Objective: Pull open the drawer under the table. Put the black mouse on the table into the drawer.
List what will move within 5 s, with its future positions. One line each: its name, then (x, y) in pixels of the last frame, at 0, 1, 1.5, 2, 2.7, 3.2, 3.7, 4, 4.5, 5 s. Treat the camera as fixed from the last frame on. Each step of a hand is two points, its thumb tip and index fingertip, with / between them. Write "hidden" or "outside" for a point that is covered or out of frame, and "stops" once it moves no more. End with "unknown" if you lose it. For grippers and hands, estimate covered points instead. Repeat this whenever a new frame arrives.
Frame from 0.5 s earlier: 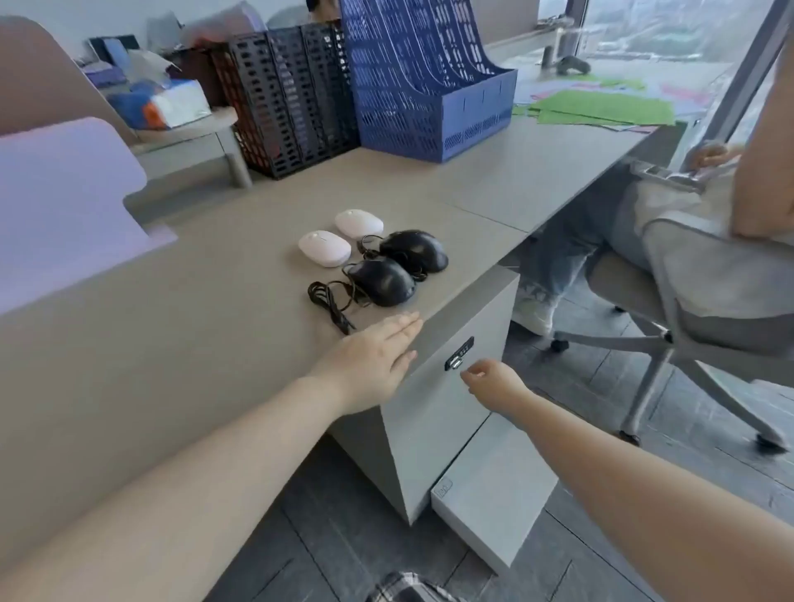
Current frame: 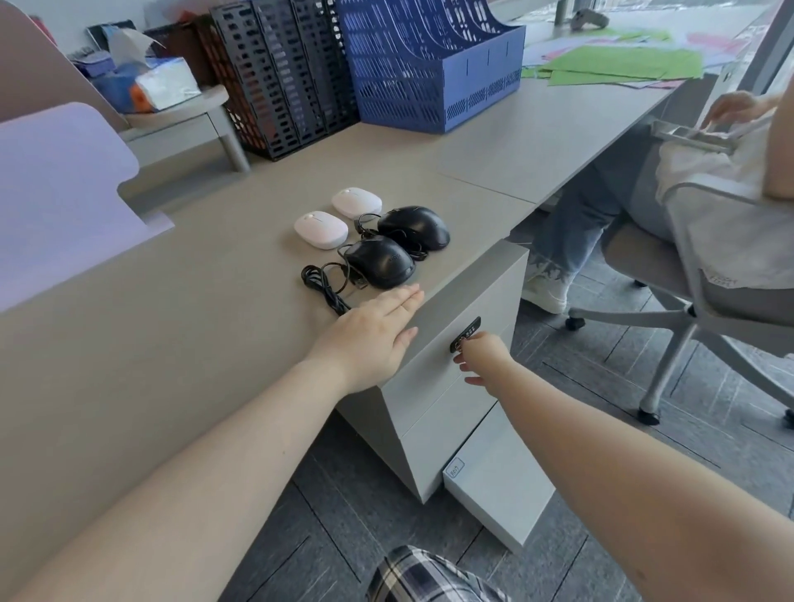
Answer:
wooden cabinet drawer: (457, 325) (492, 366) (542, 412) (530, 416) stops
black wired mouse: (380, 262) (380, 262) (380, 262) (380, 262) (389, 261) (417, 268) (487, 300) (519, 338) (513, 388) (481, 382)
black wired mouse: (414, 228) (414, 228) (414, 228) (414, 228) (405, 223) (435, 232) (517, 264) (552, 300) (531, 354) (508, 352)
left hand: (412, 325)/(420, 287) (427, 336)/(413, 285) (429, 349)/(414, 295) (417, 307)/(404, 291) (423, 274)/(375, 230) (434, 288)/(412, 246) (497, 323)/(479, 289) (532, 362)/(514, 310) (522, 405)/(508, 373) (498, 404)/(491, 375)
right hand: (465, 347)/(457, 347) (495, 376)/(513, 393) (613, 434)/(624, 465) (533, 365)/(536, 365) (397, 235)/(415, 194) (432, 242)/(449, 220) (517, 279)/(526, 275) (558, 315)/(574, 318) (535, 369)/(542, 362) (511, 372)/(514, 331)

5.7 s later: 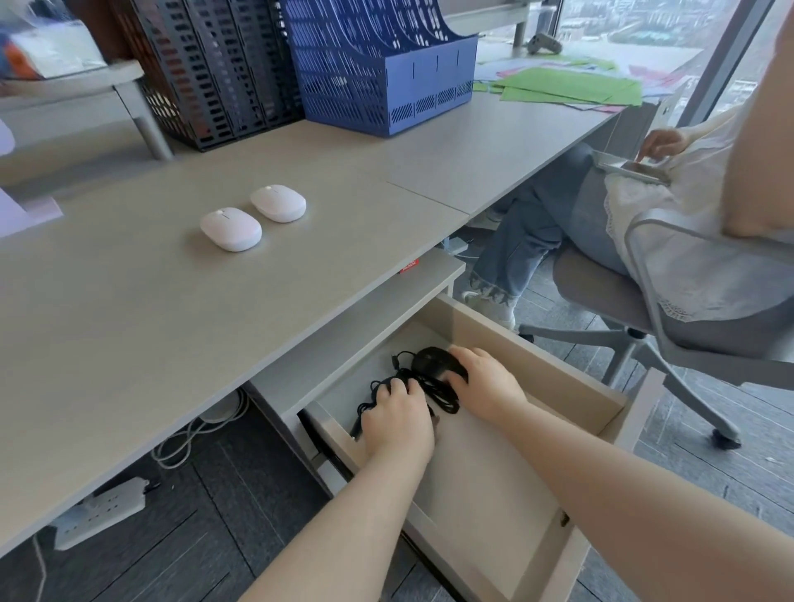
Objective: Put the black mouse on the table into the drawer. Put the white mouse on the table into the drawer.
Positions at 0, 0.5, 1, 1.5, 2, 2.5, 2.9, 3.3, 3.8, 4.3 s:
white wireless mouse: (231, 230) (231, 230) (237, 227) (245, 234) (340, 293) (468, 426) (482, 459) (476, 460) (483, 461) (471, 471)
white wireless mouse: (278, 202) (278, 202) (275, 200) (287, 199) (398, 257) (505, 385) (497, 417) (493, 424) (488, 422) (509, 442)
left hand: (426, 413)/(408, 376) (338, 241)/(342, 251) (275, 233)/(199, 196) (283, 243)/(216, 199) (386, 307)/(307, 243) (512, 439)/(435, 375) (521, 473)/(462, 418) (514, 485)/(457, 426) (530, 489)/(458, 426) (473, 335)/(459, 309)
right hand: (448, 370)/(447, 349) (370, 221)/(376, 223) (276, 208)/(293, 200) (280, 210)/(306, 212) (392, 275)/(419, 237) (502, 398)/(512, 364) (493, 428)/(504, 388) (495, 440)/(509, 409) (498, 442)/(506, 414) (588, 438)/(598, 394)

